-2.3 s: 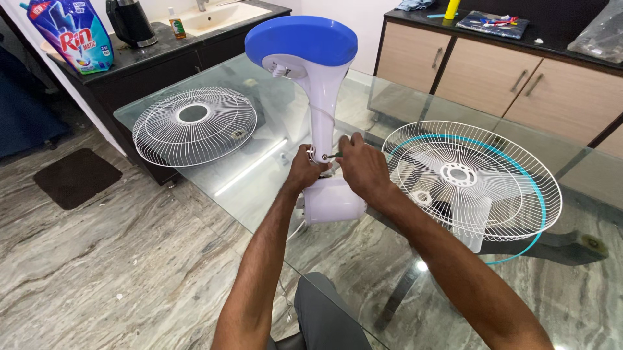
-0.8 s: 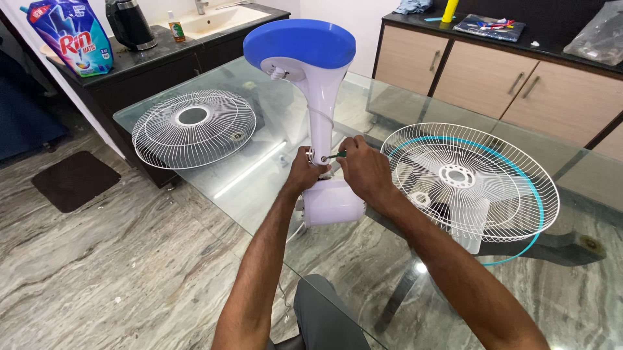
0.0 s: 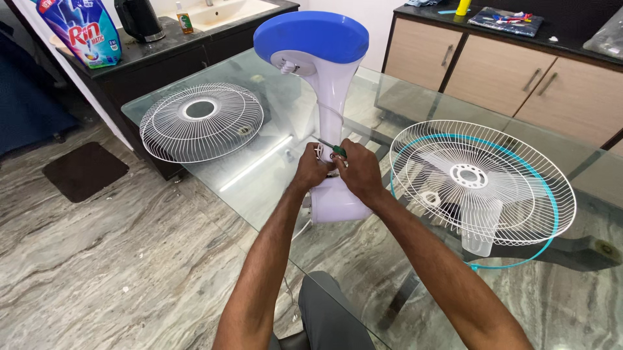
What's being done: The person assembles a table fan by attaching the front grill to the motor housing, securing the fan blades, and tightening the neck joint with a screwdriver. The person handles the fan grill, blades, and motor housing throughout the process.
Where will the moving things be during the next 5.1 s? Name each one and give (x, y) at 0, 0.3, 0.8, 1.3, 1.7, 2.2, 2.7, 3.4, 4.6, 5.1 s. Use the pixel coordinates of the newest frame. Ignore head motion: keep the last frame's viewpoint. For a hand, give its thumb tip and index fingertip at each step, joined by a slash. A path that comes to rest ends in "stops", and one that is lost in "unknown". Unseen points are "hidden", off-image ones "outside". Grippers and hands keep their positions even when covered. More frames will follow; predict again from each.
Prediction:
green-handled screwdriver: (337, 149) (332, 145) (323, 165) (324, 172) (343, 140) (367, 163) (366, 166) (364, 166) (352, 159) (340, 157)
right hand: (334, 159)/(343, 154) (333, 157)/(341, 150) (337, 163)/(337, 157) (336, 165)/(338, 162) (342, 153)/(353, 143) (356, 160)/(363, 164) (356, 164)/(362, 167) (354, 164)/(360, 163) (347, 161)/(346, 154) (339, 156)/(354, 154)

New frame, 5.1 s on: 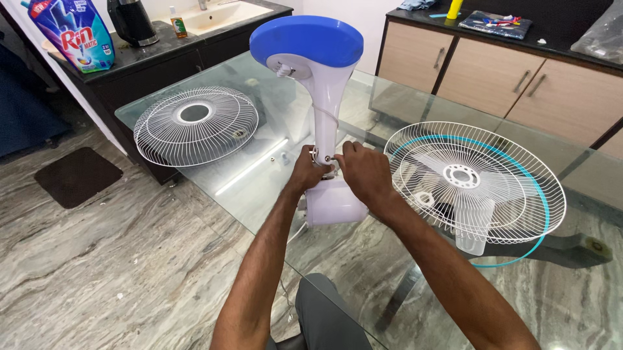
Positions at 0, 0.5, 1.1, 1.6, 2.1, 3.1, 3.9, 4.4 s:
right hand: (334, 157)/(349, 156) (333, 152)/(348, 156) (336, 156)/(343, 154) (335, 156)/(338, 143) (334, 154)/(339, 139) (335, 149)/(345, 146) (341, 153)/(347, 140) (336, 156)/(345, 147)

